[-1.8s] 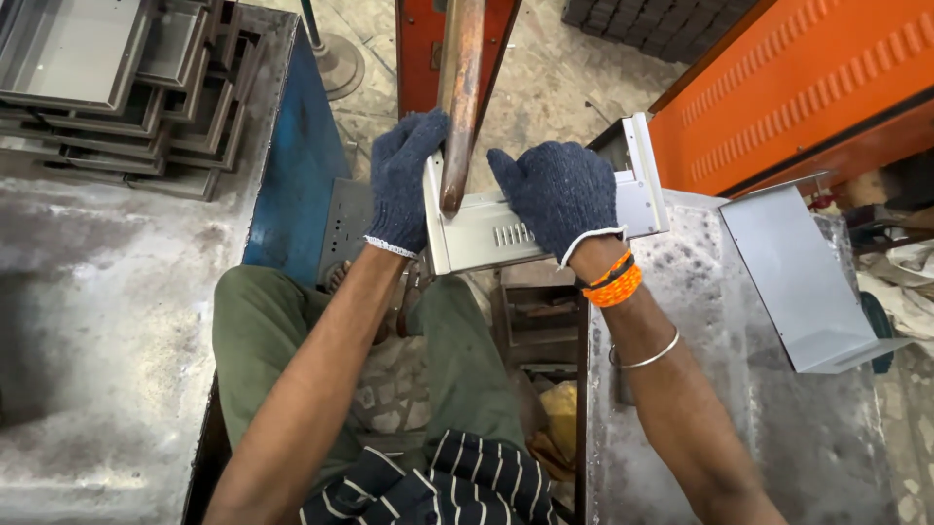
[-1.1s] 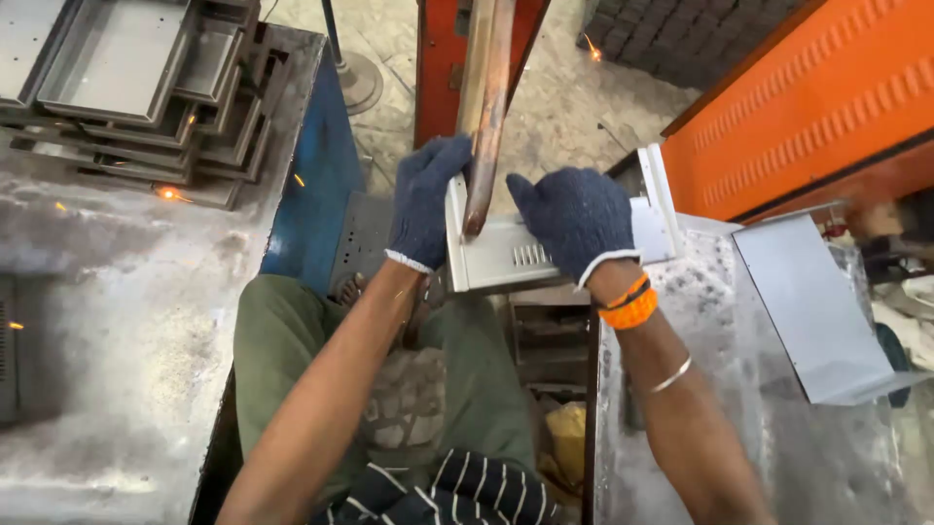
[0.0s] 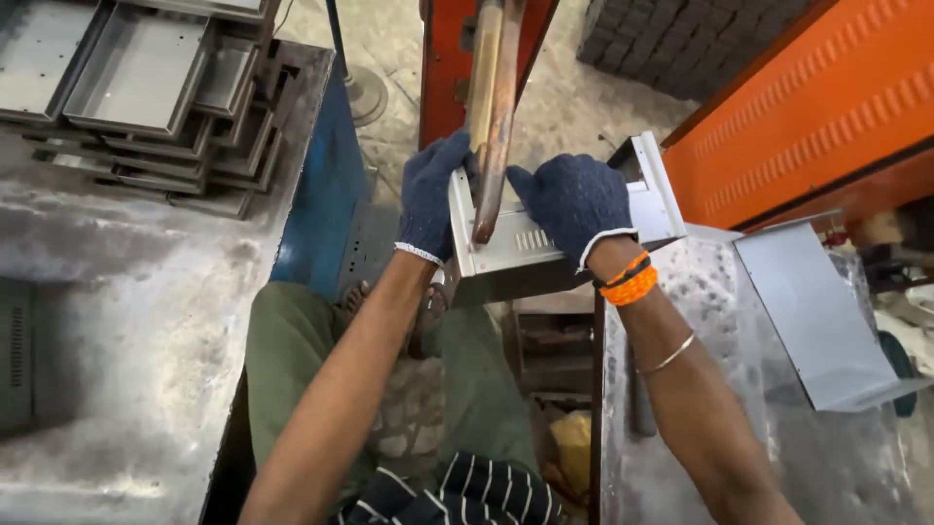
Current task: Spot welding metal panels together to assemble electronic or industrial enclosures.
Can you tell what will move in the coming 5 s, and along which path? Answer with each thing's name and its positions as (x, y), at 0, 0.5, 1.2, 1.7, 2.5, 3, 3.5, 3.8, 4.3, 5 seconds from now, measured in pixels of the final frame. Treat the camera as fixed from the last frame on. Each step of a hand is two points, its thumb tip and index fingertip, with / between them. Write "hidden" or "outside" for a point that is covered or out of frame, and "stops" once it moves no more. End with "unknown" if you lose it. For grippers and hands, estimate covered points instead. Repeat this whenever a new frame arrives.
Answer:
vented sheet-metal enclosure: (563, 230) (568, 251) (557, 336) (561, 340) (450, 358) (446, 322) (375, 292) (378, 226) (381, 196) (384, 208)
left hand: (460, 138)/(470, 157) (459, 154)/(467, 180) (426, 220)/(446, 252) (455, 228)/(467, 257) (281, 306)/(288, 286) (380, 278)/(374, 339) (454, 256)/(417, 277) (460, 195)/(428, 211) (465, 173)/(427, 185) (463, 186)/(432, 194)
right hand: (511, 175)/(550, 208) (516, 197)/(555, 229) (497, 289)/(542, 321) (455, 394)/(511, 342) (589, 464)/(609, 353) (604, 332)/(570, 323) (542, 248)/(520, 229) (510, 185)/(495, 196) (496, 186)/(506, 166) (497, 192)/(502, 175)

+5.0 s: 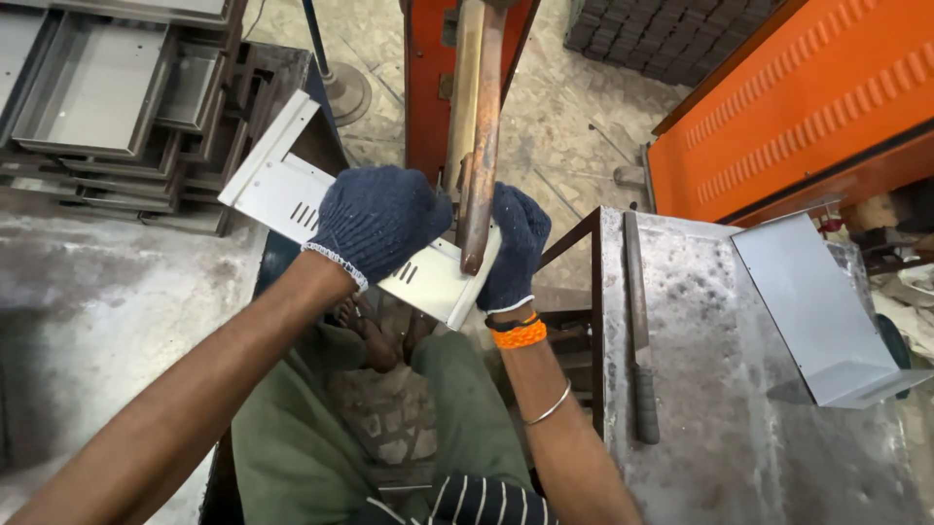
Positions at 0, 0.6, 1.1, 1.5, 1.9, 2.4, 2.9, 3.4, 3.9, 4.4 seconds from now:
vented sheet-metal enclosure: (362, 230) (376, 192) (376, 195) (367, 209) (367, 207) (361, 247) (359, 417) outside (853, 524) (843, 495)
left hand: (447, 204)/(414, 212) (469, 158)/(424, 169) (466, 162)/(426, 170) (456, 176)/(418, 185) (458, 178)/(418, 188) (444, 204)/(419, 215) (460, 315)/(420, 336) (694, 503)/(609, 517) outside/(835, 472) (717, 465)/(705, 449)
right hand: (484, 206)/(489, 188) (501, 166)/(504, 146) (512, 162)/(504, 160) (501, 179)/(495, 168) (500, 179)/(495, 173) (494, 213)/(496, 200) (530, 293)/(511, 321) (768, 421)/(696, 438) outside (749, 398)/(765, 425)

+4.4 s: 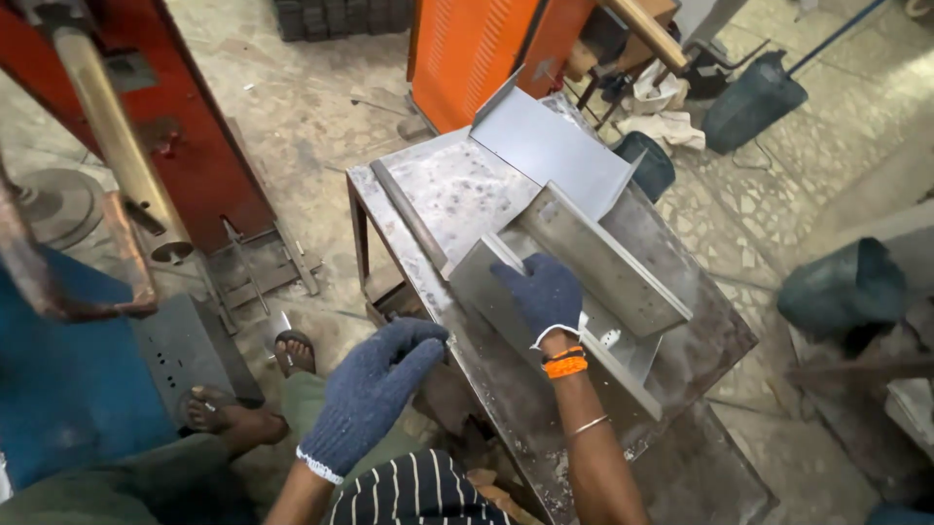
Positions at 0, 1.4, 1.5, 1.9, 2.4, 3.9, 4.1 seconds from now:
vented sheet-metal enclosure: (572, 299) (541, 350) stops
long hand file with dark handle: (414, 226) (104, 340) (57, 368) (59, 393) (72, 471) (68, 428) (85, 366)
left hand: (433, 346)/(438, 337) outside/(40, 251) outside/(33, 218) outside/(55, 201) (43, 251)/(103, 240) (20, 258)/(79, 252) outside/(18, 229)
right hand: (494, 269)/(523, 281) (198, 455)/(174, 381) (165, 473)/(138, 387) (104, 450)/(106, 423) (131, 466)/(115, 482) (141, 436)/(120, 465) (137, 374)/(128, 386)

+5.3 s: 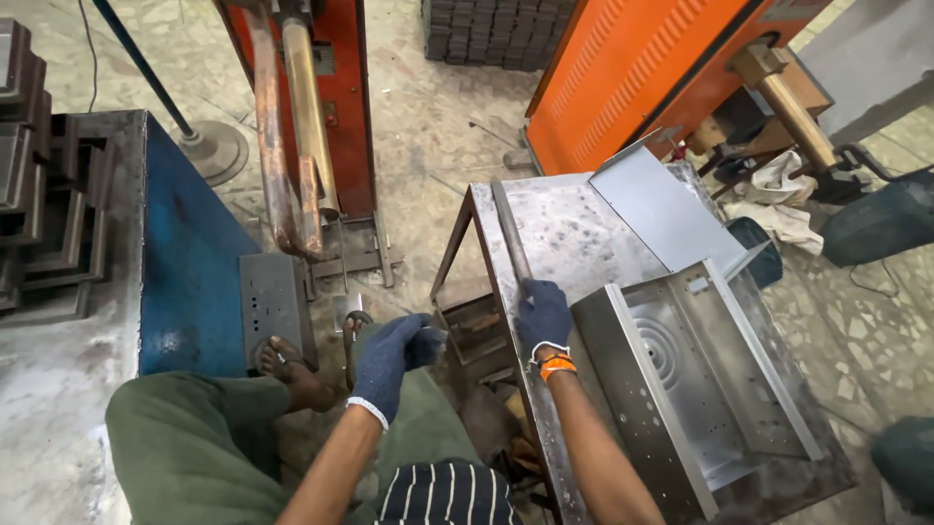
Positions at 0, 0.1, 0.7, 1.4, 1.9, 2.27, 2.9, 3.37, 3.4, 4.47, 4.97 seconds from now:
long hand file with dark handle: (517, 255) (512, 253) (508, 282) stops
bent metal panel with embossed rings: outside outside outside outside outside outside hidden (359, 333) (360, 336) (261, 217) hidden
left hand: (412, 319)/(429, 321) (414, 319)/(431, 321) (93, 331)/(107, 333) outside outside outside (174, 367)/(171, 332) (419, 340)/(428, 323) (418, 342)/(426, 326) (139, 232)/(145, 227) outside
right hand: (523, 300)/(525, 283) (521, 295)/(521, 279) (243, 399)/(243, 387) (228, 416)/(226, 405) (45, 495)/outside outside (198, 376)/(263, 265) (448, 347)/(410, 323) (444, 349)/(411, 326) (345, 450)/(360, 407) unknown

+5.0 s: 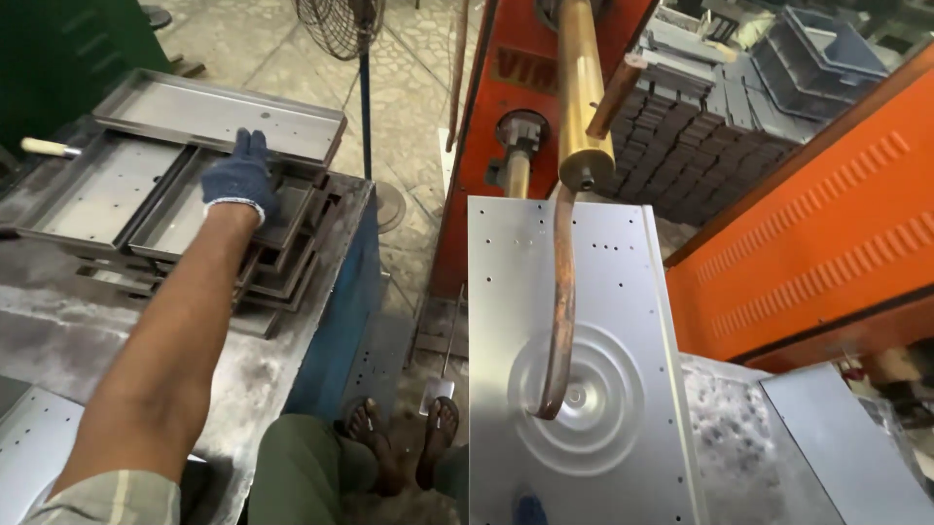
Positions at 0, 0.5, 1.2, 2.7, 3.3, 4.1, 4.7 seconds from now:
bent metal panel with embossed rings: hidden hidden (558, 362) (540, 355) (539, 357) (535, 353) (527, 353)
long shallow metal tray panel: (219, 117) (239, 173) outside outside outside (442, 495) (480, 518)
left hand: (273, 188)/(252, 129) (261, 194)/(253, 205) (271, 373)/(331, 382) (359, 392)/(412, 406) (382, 356)/(439, 364) (411, 369)/(423, 347) (453, 418)/(439, 379)

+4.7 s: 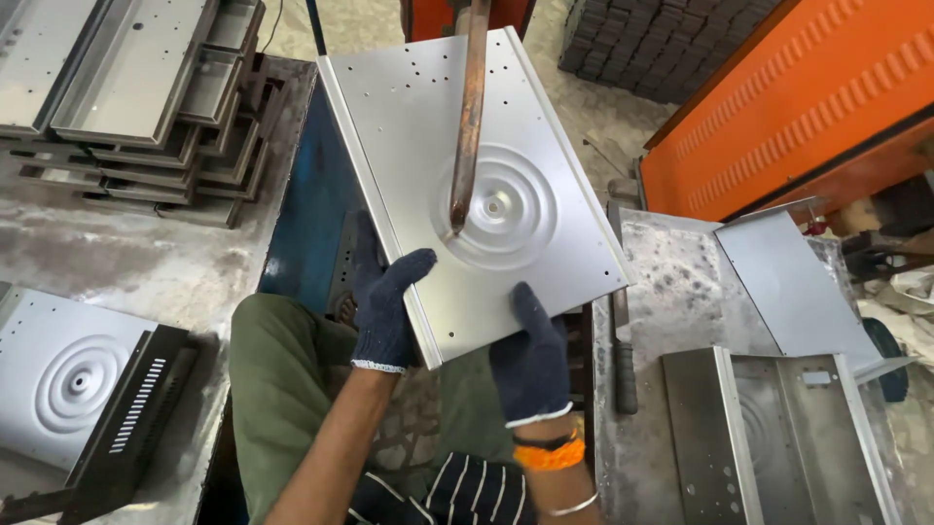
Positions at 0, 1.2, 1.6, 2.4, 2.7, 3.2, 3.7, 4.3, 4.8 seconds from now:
bent metal panel with embossed rings: (482, 193) (514, 98) (498, 138) (471, 183) (517, 189) (581, 187) (587, 181) (587, 180) (604, 174)
long shallow metal tray panel: (376, 216) (416, 115) (396, 168) (416, 279) (480, 285) (558, 285) (566, 283) (575, 283) (596, 273)
left hand: (417, 261)/(405, 233) (446, 147)/(416, 101) (438, 209)/(393, 164) (302, 180)/(275, 156) (341, 156)/(357, 145) (441, 190)/(430, 164) (443, 192)/(432, 167) (443, 197)/(429, 173) (518, 266)/(454, 165)
right hand: (514, 296)/(517, 269) (528, 201)/(533, 183) (531, 239)/(536, 212) (583, 266)/(578, 229) (636, 274)/(626, 258) (712, 262)/(698, 248) (711, 248)/(701, 241) (693, 255)/(701, 234) (716, 234)/(723, 217)

